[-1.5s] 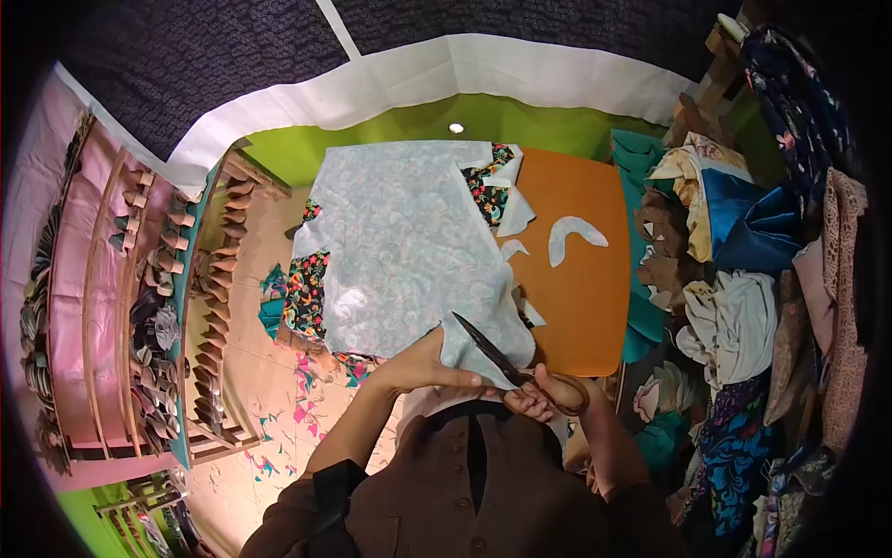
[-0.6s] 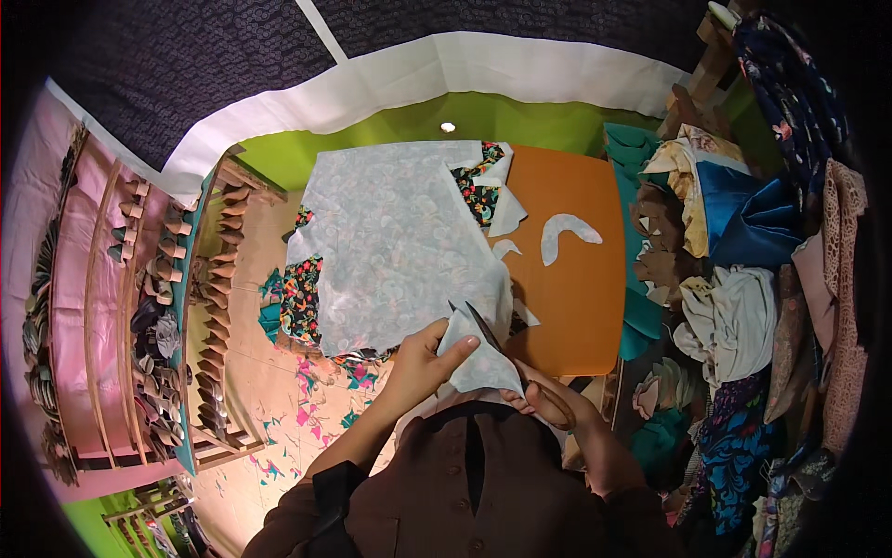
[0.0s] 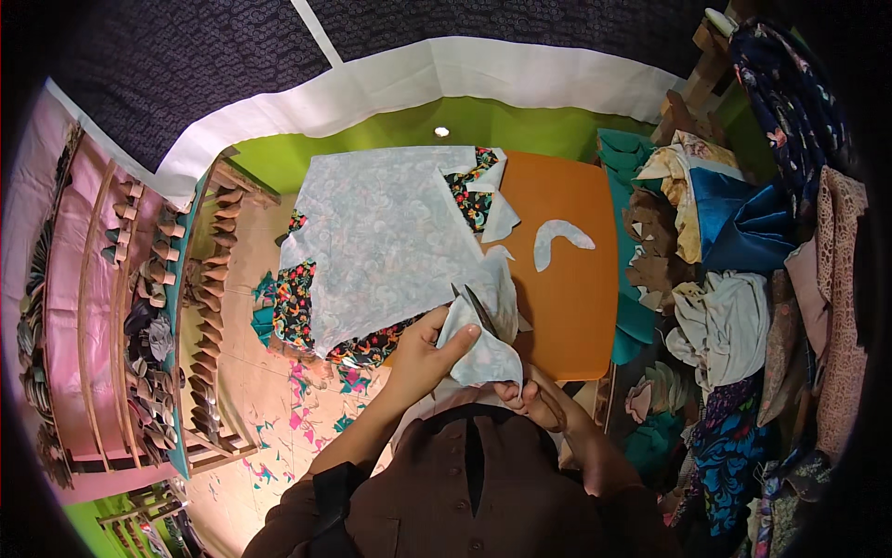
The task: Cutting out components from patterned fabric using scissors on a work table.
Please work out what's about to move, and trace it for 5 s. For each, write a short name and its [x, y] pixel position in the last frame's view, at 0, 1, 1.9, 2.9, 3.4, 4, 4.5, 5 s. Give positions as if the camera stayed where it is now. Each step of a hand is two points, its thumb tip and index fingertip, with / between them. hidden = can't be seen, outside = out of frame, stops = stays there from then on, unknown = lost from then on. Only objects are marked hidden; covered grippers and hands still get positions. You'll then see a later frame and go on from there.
large scissors with brown handles: [510, 356] [462, 348] [424, 347] [412, 322] [419, 326] [408, 332] [413, 350] [401, 342]
large floral fabric sheet with pale backing: [397, 257] [355, 236] [342, 236] [336, 231] stops
left hand: [475, 328]/[474, 324] [405, 295]/[415, 279] [394, 319]/[399, 275] [390, 318]/[391, 290] [391, 321]/[396, 286] [379, 327]/[382, 294] [364, 286]/[367, 273] [375, 300]/[374, 290]
right hand: [537, 385]/[499, 387] [480, 358]/[444, 363] [425, 368]/[413, 350] [413, 366]/[406, 327] [420, 364]/[409, 328] [413, 366]/[395, 349] [418, 366]/[400, 354] [395, 370]/[396, 339]

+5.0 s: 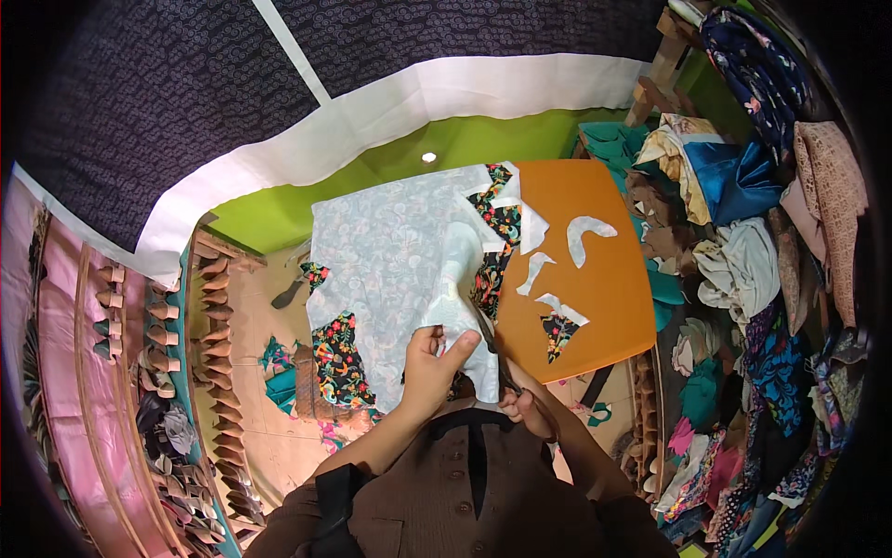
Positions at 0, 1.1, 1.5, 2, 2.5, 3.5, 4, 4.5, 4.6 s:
large scissors with brown handles: [503, 367] [501, 357] [499, 367] [503, 363] [518, 363] [537, 343] [573, 316] [589, 265] [588, 263]
large floral fabric sheet with pale backing: [403, 272] [404, 275] [403, 274] [406, 274] [416, 272] [424, 273] [425, 272] stops
left hand: [471, 334]/[459, 324] [478, 336]/[468, 330] [450, 324]/[456, 317] [462, 327]/[464, 319] [479, 328]/[478, 323] [500, 328]/[497, 321] [441, 305]/[442, 308] [439, 298]/[483, 286] [434, 304]/[476, 287]
right hand: [520, 393]/[485, 368] [526, 385]/[477, 367] [527, 386]/[480, 359] [534, 387]/[483, 374] [541, 375]/[492, 361] [562, 359]/[514, 349] [589, 324]/[551, 342] [551, 287]/[556, 262] [551, 282]/[558, 259]

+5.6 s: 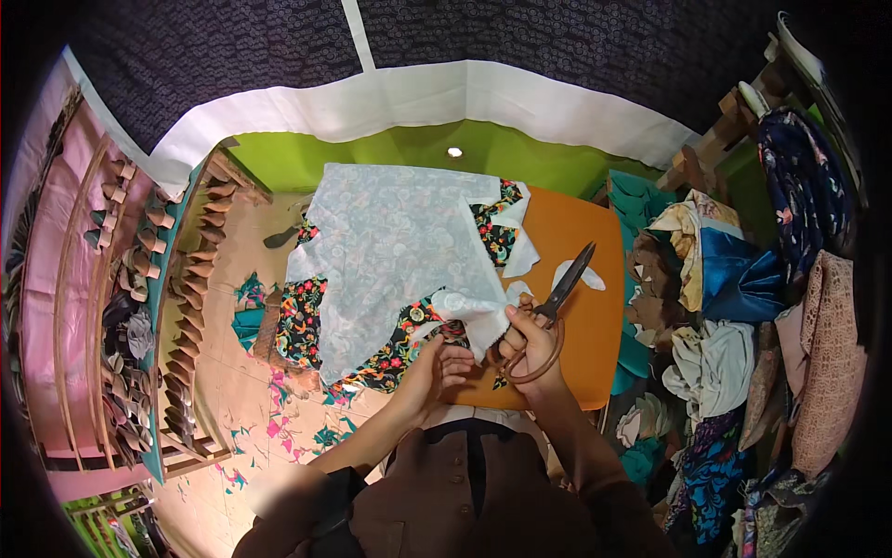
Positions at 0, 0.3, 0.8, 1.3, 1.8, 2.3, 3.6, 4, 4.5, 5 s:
large scissors with brown handles: [548, 310] [540, 307] [545, 303] [519, 369] [511, 367] [507, 373] [508, 368] stops
left hand: [445, 339]/[462, 347] [463, 313]/[465, 299] [478, 319]/[471, 305] [467, 311]/[448, 272] [480, 336]/[462, 291] [489, 354]/[464, 289] [473, 373]/[445, 285] [463, 327]/[455, 299] [465, 318]/[462, 322] [461, 321]/[449, 334]
right hand: [512, 310]/[525, 302] [507, 308]/[519, 299] [530, 301]/[518, 296] [534, 377]/[504, 379] [520, 360]/[484, 373] [515, 363]/[479, 385] [544, 374]/[488, 385] [523, 386]/[489, 382] [530, 387]/[478, 380] [536, 386]/[480, 382]

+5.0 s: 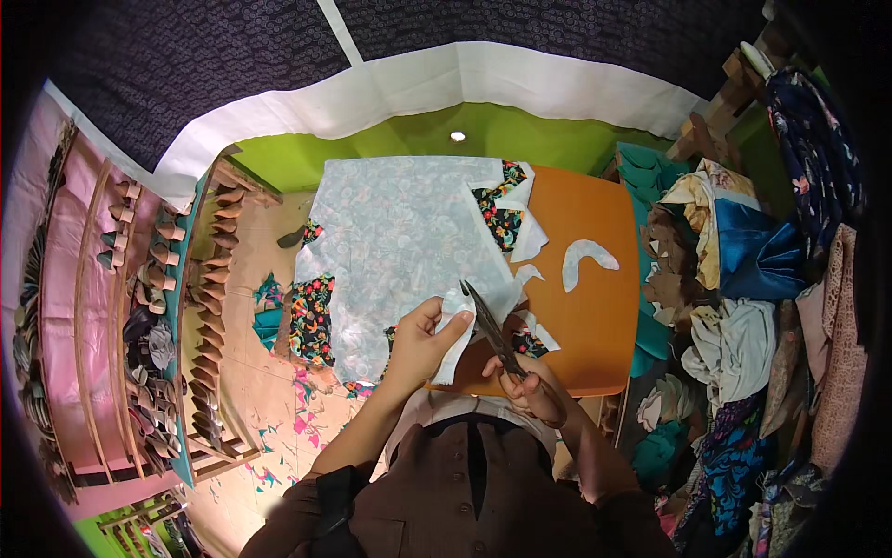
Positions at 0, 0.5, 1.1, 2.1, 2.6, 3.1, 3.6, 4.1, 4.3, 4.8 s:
large scissors with brown handles: [509, 360] [513, 355] [520, 356] [594, 275] [603, 273] [608, 265] [562, 277] [589, 292] [586, 285] [571, 267]
large floral fabric sheet with pale backing: [406, 257] [405, 256] [408, 257] [415, 262] [424, 270] stops
small pale fabric piece: hidden hidden hidden [513, 295] [542, 317] [555, 323] [533, 336] [534, 339] [561, 336] [552, 330]
left hand: [465, 313]/[454, 327] [477, 325]/[473, 326] [478, 328]/[471, 335] [465, 300]/[477, 295] [535, 331]/[537, 328] [537, 329]/[546, 332] [538, 321]/[538, 304] [511, 338]/[510, 334] [531, 364]/[536, 348] [546, 336]/[547, 336]
right hand: [542, 380]/[489, 374] [549, 374]/[496, 371] [562, 374]/[502, 377] [561, 299]/[566, 277] [576, 285]/[583, 278] [577, 295]/[583, 276] [550, 334]/[552, 299] [571, 338]/[576, 307] [570, 337]/[571, 303] [559, 302]/[550, 281]

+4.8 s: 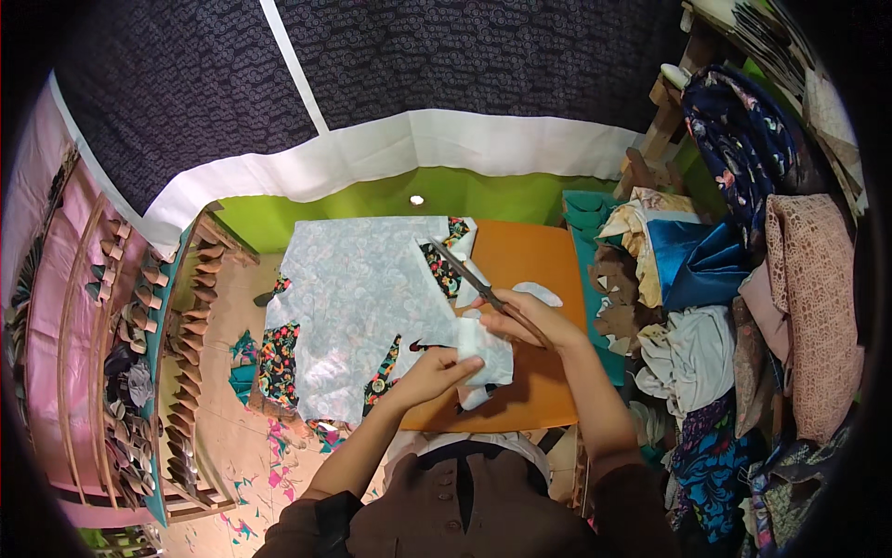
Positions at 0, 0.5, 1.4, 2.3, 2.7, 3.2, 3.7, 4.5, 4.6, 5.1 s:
large scissors with brown handles: [492, 299] [507, 342] [483, 373] [491, 364] [488, 370] [485, 375] [479, 376] [478, 376] [482, 375] [487, 381]
small pale fabric piece: [482, 359] [444, 306] [422, 314] [445, 309] [443, 316] [438, 322] [433, 327] [431, 326] [429, 328] [438, 327]
left hand: [476, 364]/[482, 367] [454, 321]/[444, 302] [442, 310]/[441, 310] [464, 311]/[467, 314] [467, 317]/[464, 312] [458, 320]/[461, 322] [457, 324]/[459, 324] [456, 324]/[454, 319] [455, 324]/[451, 316] [470, 334]/[460, 319]
right hand: [483, 331]/[474, 314] [510, 355]/[492, 353] [499, 397]/[462, 371] [505, 394]/[473, 365] [491, 400]/[472, 367] [491, 409]/[470, 360] [485, 412]/[461, 375] [482, 415]/[464, 387] [492, 412]/[465, 389] [506, 419]/[466, 387]

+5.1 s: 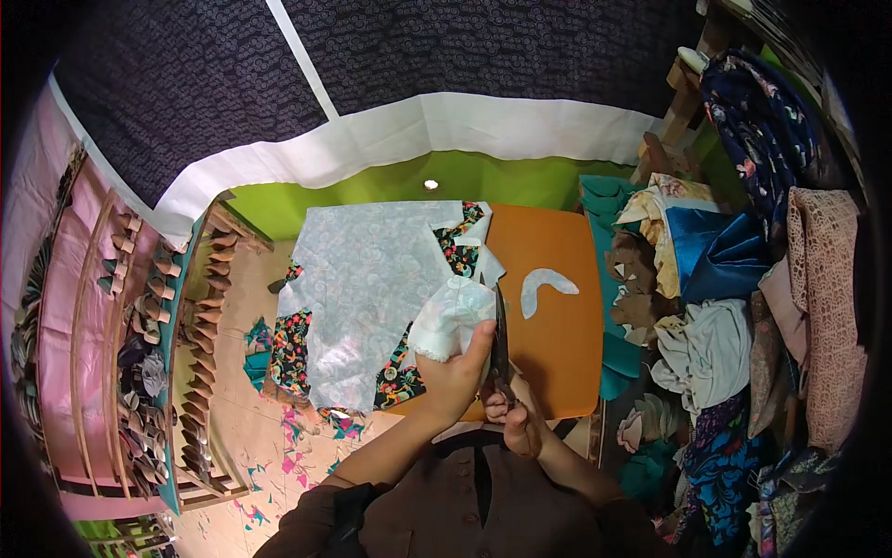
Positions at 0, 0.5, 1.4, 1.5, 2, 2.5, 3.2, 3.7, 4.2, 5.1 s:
large scissors with brown handles: [502, 371] [497, 371] [501, 364] [501, 365] [505, 364] [506, 365] [509, 367] [535, 343] [536, 333] [533, 349]
small pale fabric piece: [452, 315] [444, 320] [443, 317] [440, 312] [448, 316] [447, 316] [455, 318] [468, 320] [470, 336] [475, 323]
left hand: [484, 322]/[475, 307] [477, 321]/[470, 309] [480, 322]/[474, 311] [479, 318]/[471, 306] [482, 318]/[475, 303] [483, 320]/[475, 305] [488, 325]/[483, 315] [460, 300]/[482, 299] [435, 298]/[476, 282] [486, 343]/[478, 316]
right hand: [520, 412]/[480, 376] [509, 410]/[473, 377] [519, 402]/[481, 384] [517, 402]/[484, 383] [523, 397]/[486, 388] [525, 400]/[486, 387] [536, 406]/[491, 394] [545, 349]/[509, 348] [524, 343]/[523, 350] [508, 350]/[508, 345]

